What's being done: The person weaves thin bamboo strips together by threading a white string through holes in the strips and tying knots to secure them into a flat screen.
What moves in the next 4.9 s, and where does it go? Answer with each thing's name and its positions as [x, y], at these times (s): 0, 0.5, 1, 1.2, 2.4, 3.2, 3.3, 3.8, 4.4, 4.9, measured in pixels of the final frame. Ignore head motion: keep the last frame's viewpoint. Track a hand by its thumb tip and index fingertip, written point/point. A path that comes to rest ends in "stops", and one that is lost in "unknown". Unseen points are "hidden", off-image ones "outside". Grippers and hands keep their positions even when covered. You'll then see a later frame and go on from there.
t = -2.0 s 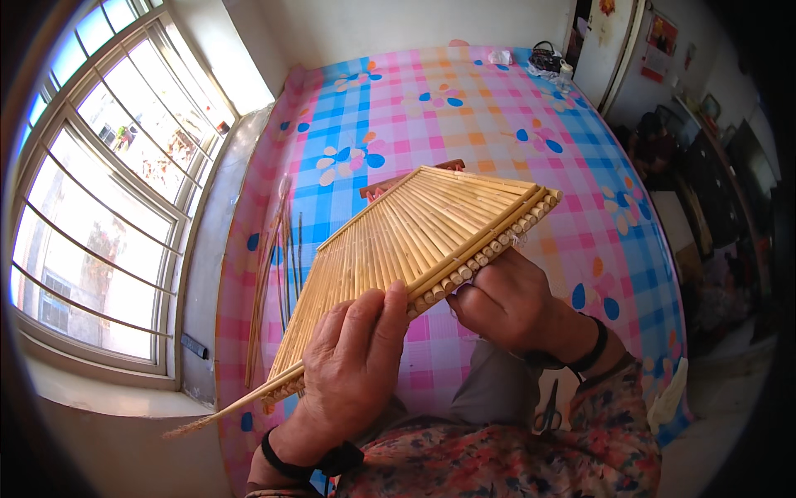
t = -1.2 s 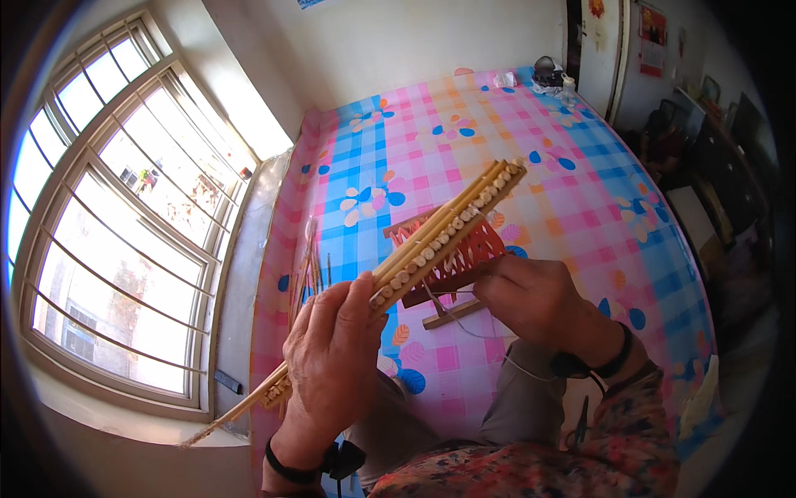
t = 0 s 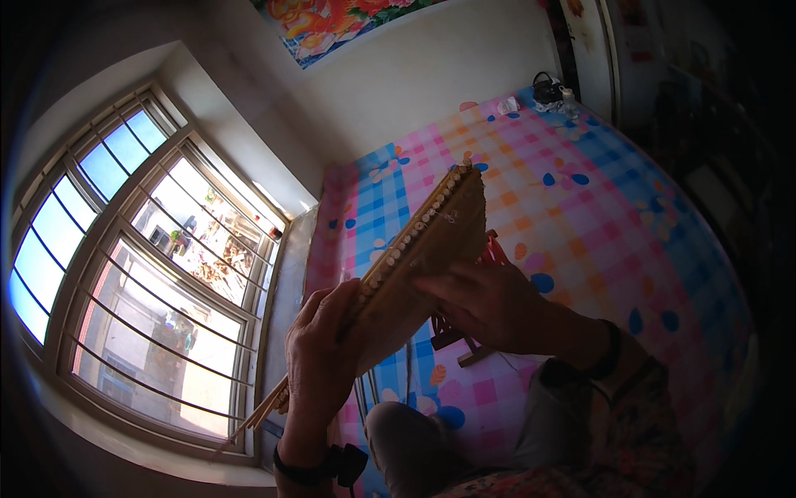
bamboo strip screen: [408, 276] [409, 275] [405, 272] [405, 273] [436, 327] [438, 337] stops
white string: [510, 364] [510, 362] [508, 361] [507, 360] [519, 349] [530, 363] [532, 364] [519, 387] [530, 374] [523, 376]
left hand: [362, 320]/[352, 283] [361, 324]/[350, 283] [355, 319]/[346, 281] [356, 320]/[347, 280] [448, 392]/[440, 366] [447, 403]/[445, 375] [451, 407]/[449, 374] [451, 407]/[447, 375] [448, 409]/[444, 382] [444, 412]/[439, 384]
right hand: [447, 311]/[416, 280] [443, 307]/[410, 277] [442, 308]/[405, 275] [442, 308]/[406, 275] [513, 374]/[491, 361] [517, 390]/[499, 374] [517, 390]/[502, 376] [522, 388]/[510, 375] [522, 391]/[505, 384] [509, 390]/[491, 378]

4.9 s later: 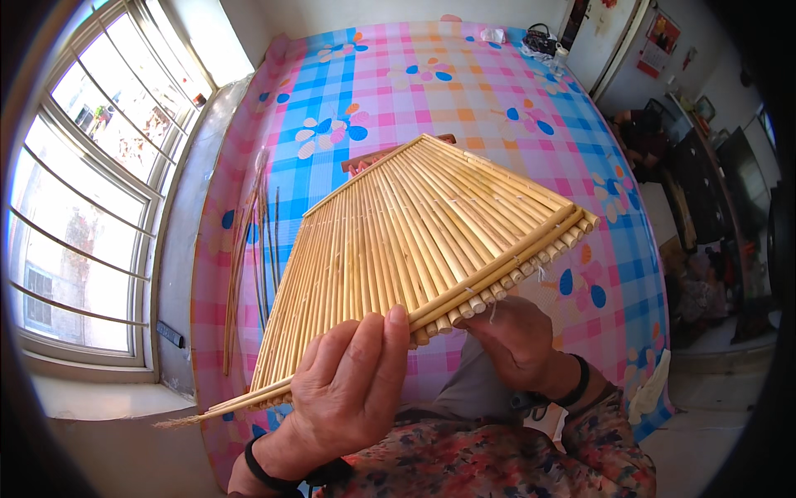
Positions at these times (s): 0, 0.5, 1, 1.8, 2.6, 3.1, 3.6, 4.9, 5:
bamboo strip screen: [392, 243] [391, 242] [389, 239] [382, 245] [386, 256] [362, 263] [345, 263] [348, 247] [348, 248]
white string: [491, 314] [488, 307] [473, 317] [450, 331] [484, 333] [473, 357] [455, 392] [421, 295] [420, 296]
left hand: [388, 347]/[392, 309] [387, 346]/[391, 307] [393, 344]/[397, 306] [399, 340]/[406, 300] [415, 355]/[428, 322] [410, 360]/[420, 333] [398, 353]/[402, 338] [425, 345]/[422, 326] [427, 345]/[426, 329]
right hand: [467, 327]/[454, 309] [454, 330]/[447, 315] [462, 323]/[457, 304] [460, 295]/[457, 313] [481, 346]/[496, 330] [435, 343]/[448, 345] [403, 294]/[399, 314] [434, 318]/[439, 312] [433, 318]/[439, 313]

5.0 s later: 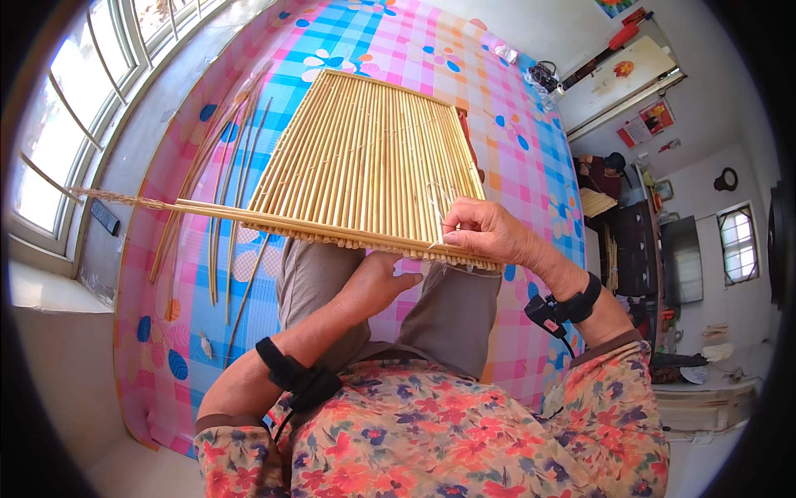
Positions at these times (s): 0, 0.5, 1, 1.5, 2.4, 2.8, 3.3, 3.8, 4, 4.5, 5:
bamboo strip screen: [373, 156] [372, 154] [377, 149] [392, 151] [378, 152] [371, 152] [380, 149] [385, 150] [376, 150] [382, 147] [385, 146]
white string: [438, 218] [378, 302] [329, 296] [452, 202] [438, 188] [437, 170] [431, 227] [496, 135] [453, 146] [408, 135] [416, 140]
metal needle: hidden hidden hidden [512, 133] hidden hidden hidden hidden hidden hidden [431, 208]
left hand: [418, 275]/[414, 263] [327, 359]/[333, 370] [225, 293]/[226, 276] [367, 255]/[388, 225] [380, 261]/[401, 234] [380, 263]/[401, 236] [388, 261]/[408, 235] [389, 260]/[408, 236] [389, 261]/[407, 236] [397, 257]/[406, 244] [400, 262]/[404, 253]
right hand: [447, 241]/[449, 240] [440, 224]/[438, 227] [438, 221]/[430, 224] [511, 147]/[506, 138] [457, 125]/[456, 120] [458, 118]/[433, 110] [446, 204]/[447, 202] outside [489, 9]/[477, 8] [442, 242]/[443, 235] [428, 207]/[408, 205]

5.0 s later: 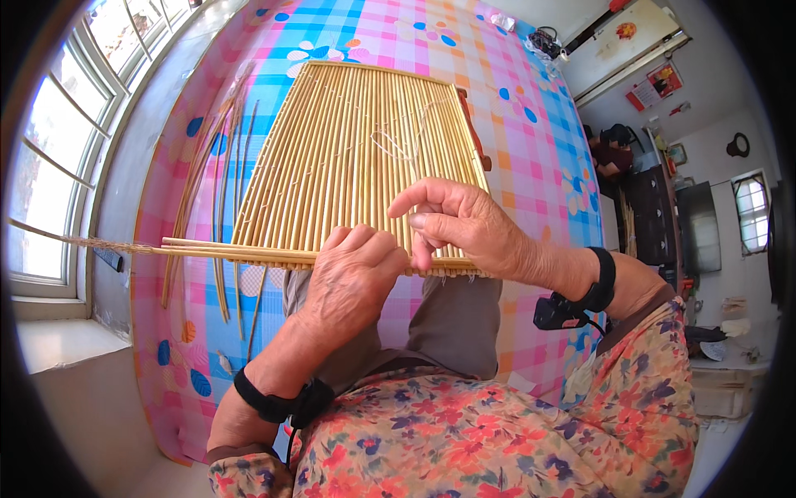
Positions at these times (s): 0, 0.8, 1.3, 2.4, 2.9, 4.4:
bamboo strip screen: [364, 152] [380, 155] [379, 145] [383, 141] [380, 143] [382, 128]
white string: [393, 146] [426, 155] [539, 252] [409, 255] [416, 253] [442, 264]
metal needle: [417, 220] [555, 246] [616, 260] hidden hidden [472, 330]
left hand: [392, 275]/[395, 265] [397, 273]/[405, 246] [377, 256]/[391, 226] [376, 253]/[391, 230] [377, 256]/[394, 226] [430, 337]/[442, 317]
right hand: [413, 221]/[392, 219] [446, 235]/[426, 221] [602, 264]/[601, 259] [421, 251]/[407, 223] [443, 248]/[441, 222] [482, 337]/[477, 325]

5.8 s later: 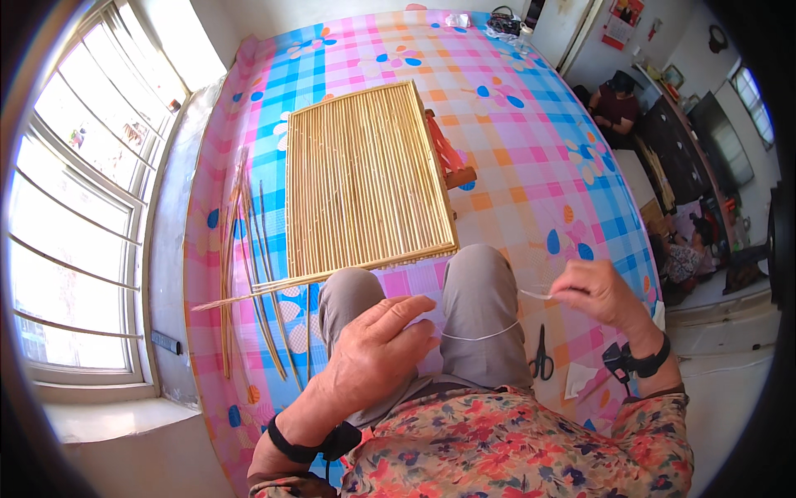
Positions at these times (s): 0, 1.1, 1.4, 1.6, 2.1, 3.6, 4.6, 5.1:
bamboo strip screen: [363, 178] [363, 178] [363, 178] [363, 178] [363, 178] [374, 180] [426, 242] [423, 243]
white string: [483, 336] [477, 326] [474, 309] [475, 311] [486, 314] [489, 318] [483, 338] [480, 337]
metal needle: [547, 296] [526, 299] [599, 254] [623, 252] [650, 225] [511, 270] [486, 332] [485, 333]
left hand: [432, 347]/[439, 326] [413, 344]/[415, 341] [375, 330]/[375, 331] [368, 332]/[367, 332] [380, 341]/[381, 340] [373, 245]/[382, 223] [436, 355]/[444, 322] [437, 345]/[442, 329]
right hand: [562, 295]/[562, 293] [531, 303]/[533, 300] [598, 261]/[600, 259] [619, 253]/[622, 253] [650, 223]/[652, 226] [522, 266]/[515, 255] [500, 349]/[495, 330] [500, 350]/[495, 330]

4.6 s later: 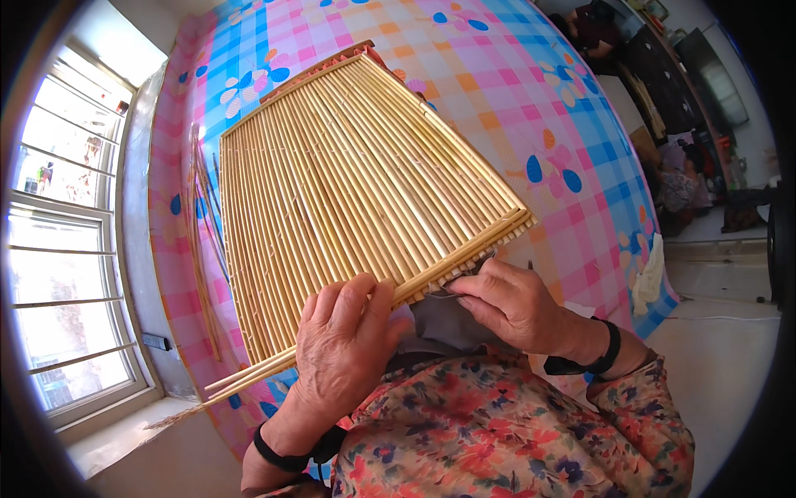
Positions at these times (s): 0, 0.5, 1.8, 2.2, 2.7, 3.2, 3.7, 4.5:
right hand: [465, 306]/[454, 285] [464, 308]/[452, 286] [472, 303]/[454, 282] [461, 308]/[450, 287] [453, 301]/[448, 285] [465, 308]/[459, 291] [465, 305]/[458, 285] [450, 295]/[447, 284]

